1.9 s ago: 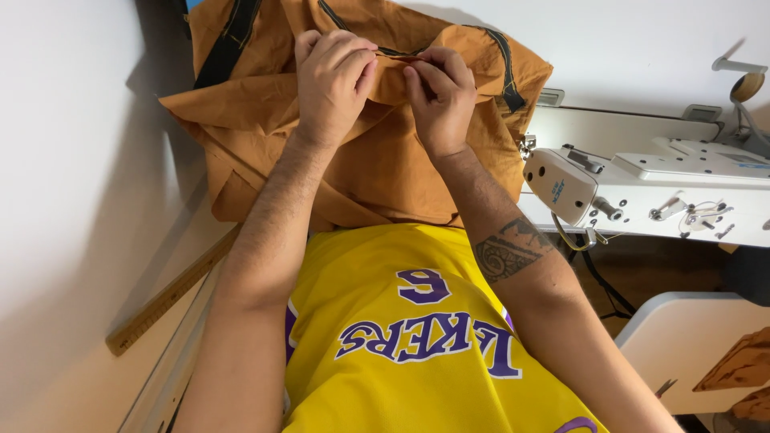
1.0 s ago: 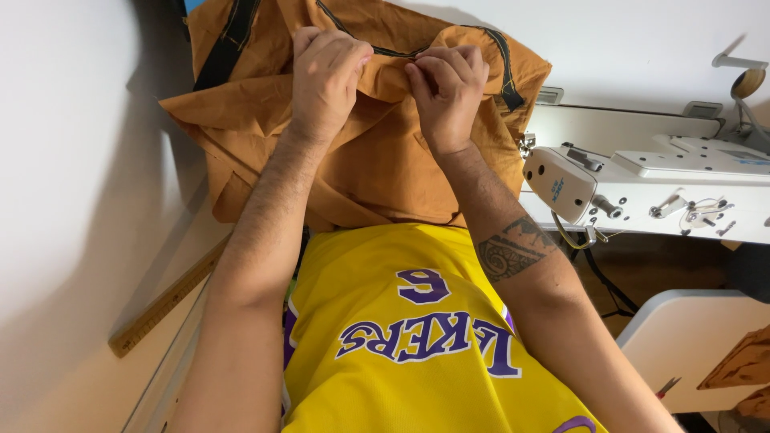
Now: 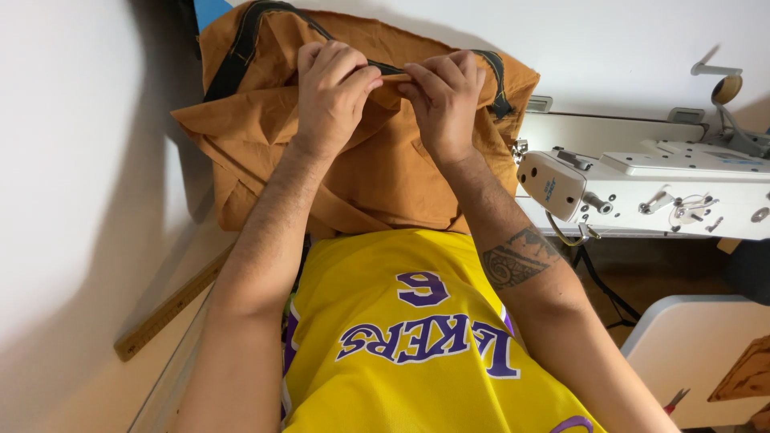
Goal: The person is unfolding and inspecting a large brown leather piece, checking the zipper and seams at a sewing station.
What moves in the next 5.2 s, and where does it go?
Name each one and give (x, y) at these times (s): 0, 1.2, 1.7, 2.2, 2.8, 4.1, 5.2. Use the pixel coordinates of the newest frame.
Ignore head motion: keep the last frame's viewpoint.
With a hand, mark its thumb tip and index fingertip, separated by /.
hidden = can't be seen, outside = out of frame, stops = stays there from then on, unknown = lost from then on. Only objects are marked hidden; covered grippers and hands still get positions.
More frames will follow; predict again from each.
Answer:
large brown zippered fabric piece: (367, 132) (370, 224) (362, 217) (342, 225) (348, 233) (354, 143) (352, 156)
left hand: (385, 65)/(375, 78) (375, 146)/(379, 157) (338, 138)/(356, 136) (275, 145)/(260, 115) (329, 218)/(270, 200) unknown
right hand: (400, 77)/(407, 64) (391, 162)/(398, 154) (396, 142)/(396, 139) (403, 167)/(403, 169) (426, 248)/(419, 256) (458, 219)/(454, 219) (483, 192)/(477, 194)

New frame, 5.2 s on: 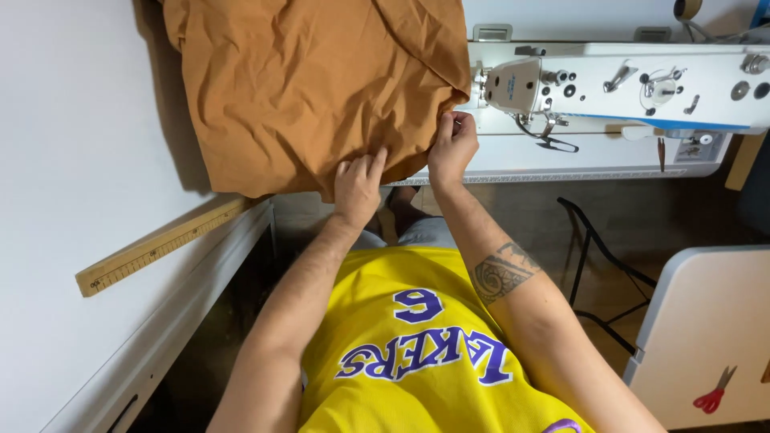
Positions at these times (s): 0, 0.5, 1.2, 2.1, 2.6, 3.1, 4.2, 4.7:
large brown zippered fabric piece: (319, 84) (322, 70) (316, 68) (315, 67) (311, 66) (329, 71) (307, 57) (307, 48)
left hand: (380, 177)/(389, 153) (423, 76)/(384, 65) (413, 14)/outside (439, 72)/(440, 24) (417, 44)/(424, 2) outside (384, 60)/(372, 74) (366, 47)/(361, 65)
right hand: (453, 114)/(447, 119) (431, 146)/(427, 148) (415, 160)/(413, 165) (419, 170)/(417, 175) (420, 174)/(420, 179) (421, 180)/(421, 186) (433, 108)/(436, 102) (464, 32)/(458, 34)

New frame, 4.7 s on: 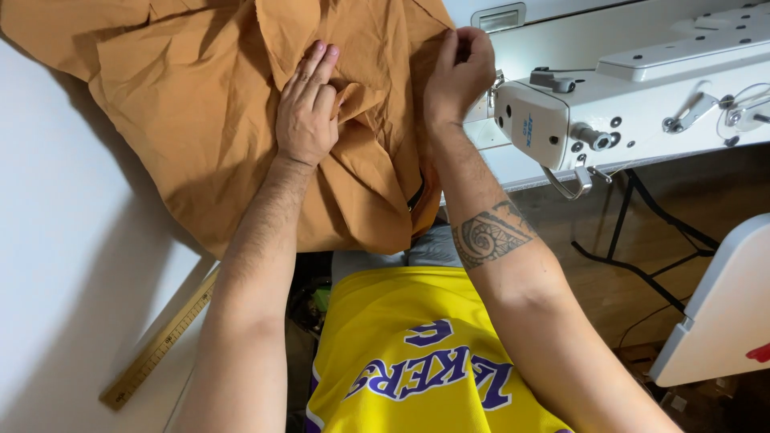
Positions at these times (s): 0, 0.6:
left hand: (331, 89)/(330, 108) (297, 73)/(291, 89)
right hand: (458, 35)/(451, 38) (458, 30)/(471, 17)

